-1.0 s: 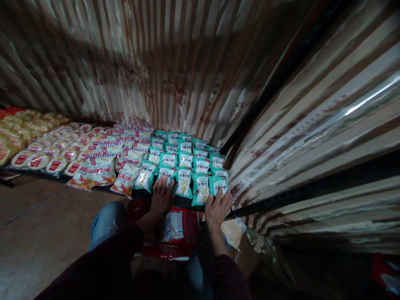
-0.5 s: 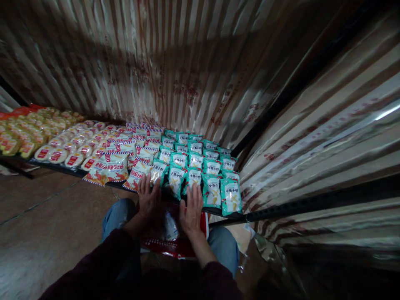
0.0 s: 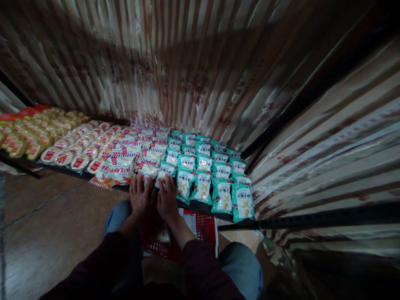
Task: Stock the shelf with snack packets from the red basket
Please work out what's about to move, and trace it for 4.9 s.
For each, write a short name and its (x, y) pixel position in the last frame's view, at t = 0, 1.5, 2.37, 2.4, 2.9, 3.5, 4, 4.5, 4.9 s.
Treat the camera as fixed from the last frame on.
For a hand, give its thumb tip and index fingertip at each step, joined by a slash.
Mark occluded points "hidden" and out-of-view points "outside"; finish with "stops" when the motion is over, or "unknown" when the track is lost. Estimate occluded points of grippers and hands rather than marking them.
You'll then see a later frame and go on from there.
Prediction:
white and orange snack packet: (105, 174) (105, 174) (105, 174) (105, 174) (105, 174) (105, 174) (105, 174) (110, 165) (112, 165)
white and orange snack packet: (124, 170) (124, 170) (126, 166) (127, 166) (129, 165) (133, 165) (134, 164) (130, 166) (130, 166)
left hand: (154, 189)/(151, 177) (150, 185)/(144, 173) (133, 178)/(124, 168) (133, 178)/(124, 168) (134, 178)/(129, 167) (133, 151)/(126, 144) (135, 151)/(132, 146) (113, 168)/(109, 159) (115, 175)/(110, 164)
right hand: (160, 193)/(159, 180) (153, 188)/(153, 177) (143, 187)/(147, 174) stops

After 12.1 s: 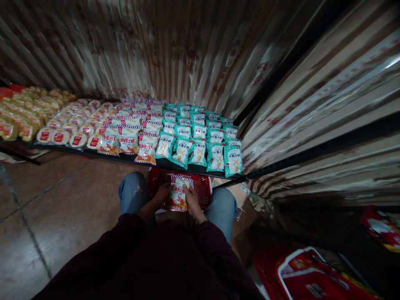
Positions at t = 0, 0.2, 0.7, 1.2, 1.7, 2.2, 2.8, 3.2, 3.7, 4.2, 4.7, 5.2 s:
white and orange snack packet: (179, 193) (177, 193) (176, 190) (179, 185) (171, 190) (175, 189) (179, 190) (181, 191) (160, 178) (121, 149) (127, 144) (129, 143)
left hand: (176, 186)/(175, 185) (176, 183)/(174, 184) (173, 178)/(171, 179) (176, 190)/(173, 184) (170, 188)/(174, 186) (173, 190)/(173, 187) (174, 189)/(175, 185) (179, 198)/(177, 183) (162, 186)/(153, 169) (132, 157)/(115, 146) (134, 150)/(124, 140) (133, 151)/(125, 142)
right hand: (183, 185)/(183, 187) (182, 186)/(181, 186) (178, 195)/(178, 187) (179, 193)/(184, 182) (183, 191)/(185, 185) (184, 194)/(184, 189) (179, 194)/(182, 186) (180, 193)/(180, 185) (162, 181)/(160, 171) (146, 167)/(141, 157) (146, 159)/(141, 149) (144, 155)/(141, 144)

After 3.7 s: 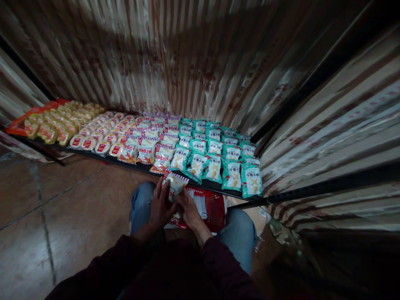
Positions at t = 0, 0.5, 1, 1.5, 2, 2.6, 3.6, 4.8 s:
white and orange snack packet: (174, 191) (134, 155) (140, 149) (143, 146) (145, 141) (147, 139) (148, 141) (151, 148)
white and orange snack packet: (162, 158) (162, 157) (163, 155) (165, 153) (166, 149) (166, 146) (165, 144) (166, 150)
left hand: (175, 200)/(168, 181) (149, 168)/(135, 156) (150, 160)/(143, 150) (150, 161)/(143, 152) (153, 159)/(149, 150) (155, 156)/(151, 146) (155, 157)/(151, 147) (179, 166)/(181, 158)
right hand: (177, 195)/(175, 184) (161, 178)/(158, 168) (161, 170)/(157, 160) (160, 166)/(158, 155) (161, 163)/(160, 152) (161, 161)/(160, 150) (161, 161)/(160, 151) (184, 172)/(186, 160)

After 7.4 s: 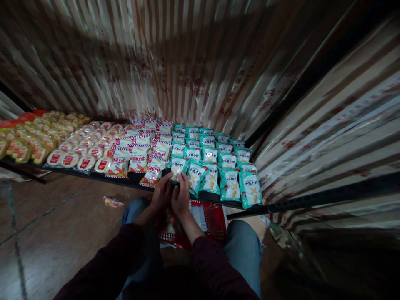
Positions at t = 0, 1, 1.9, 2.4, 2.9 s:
teal snack packet: (195, 178) (195, 178) (191, 174) (191, 173) (192, 169)
left hand: (169, 182)/(173, 175) (176, 178)/(173, 172) (176, 178)/(172, 167) (176, 179)/(170, 168) (175, 175)/(169, 164)
right hand: (177, 186)/(177, 174) (184, 182)/(183, 172) (191, 186)/(194, 175) (191, 182)/(192, 173) (197, 177)/(194, 170)

